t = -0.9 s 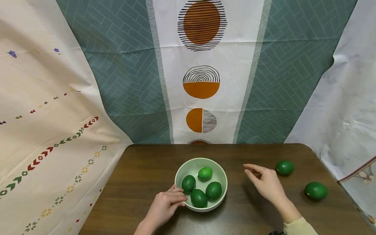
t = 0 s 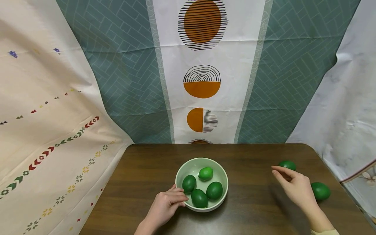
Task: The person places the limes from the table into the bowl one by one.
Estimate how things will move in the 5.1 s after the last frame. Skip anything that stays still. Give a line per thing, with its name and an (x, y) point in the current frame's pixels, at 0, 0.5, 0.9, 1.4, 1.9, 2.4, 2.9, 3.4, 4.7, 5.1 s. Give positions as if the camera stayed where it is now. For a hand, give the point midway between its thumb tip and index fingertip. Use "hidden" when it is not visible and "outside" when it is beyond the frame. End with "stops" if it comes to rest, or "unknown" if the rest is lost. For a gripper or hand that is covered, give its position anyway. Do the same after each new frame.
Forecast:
right hand: (271, 169) (287, 171) (300, 173) (311, 175) (309, 182) (309, 186) (312, 189) (312, 189) (312, 192) (309, 192)

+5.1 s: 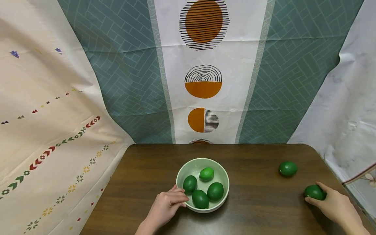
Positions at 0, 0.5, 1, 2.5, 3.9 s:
dark green lime: (315, 194) (309, 193) (307, 191) (301, 189) (293, 188)
right hand: (311, 193) (304, 190) (302, 188) (296, 186) (288, 183)

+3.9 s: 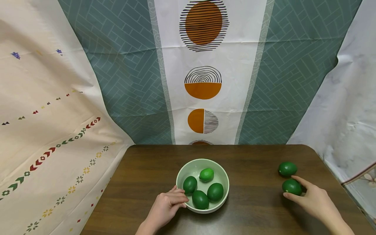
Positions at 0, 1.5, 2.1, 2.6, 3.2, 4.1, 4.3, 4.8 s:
dark green lime: (293, 188) (273, 184) (264, 180) (250, 176) (230, 180) (212, 184) (210, 184) (204, 183)
right hand: (288, 184) (267, 180) (258, 178) (243, 175) (224, 178) (205, 183) (203, 183) (199, 182)

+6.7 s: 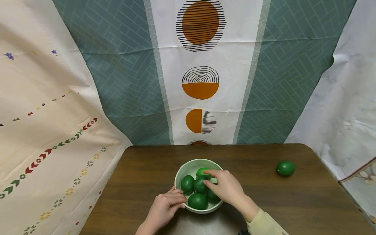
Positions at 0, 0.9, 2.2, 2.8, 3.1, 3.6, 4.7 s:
right hand: (201, 178) (227, 164) (276, 165) (277, 164) (277, 164) (279, 164) (281, 163)

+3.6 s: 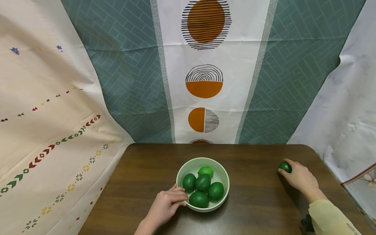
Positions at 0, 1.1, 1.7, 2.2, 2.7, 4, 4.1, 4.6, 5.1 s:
dark green lime: (287, 168) (288, 168) (289, 168) (287, 168) (282, 167) (265, 163) (262, 162) (245, 163) (229, 165)
right hand: (281, 164) (283, 164) (285, 164) (282, 164) (277, 164) (257, 160) (254, 160) (238, 161) (221, 165)

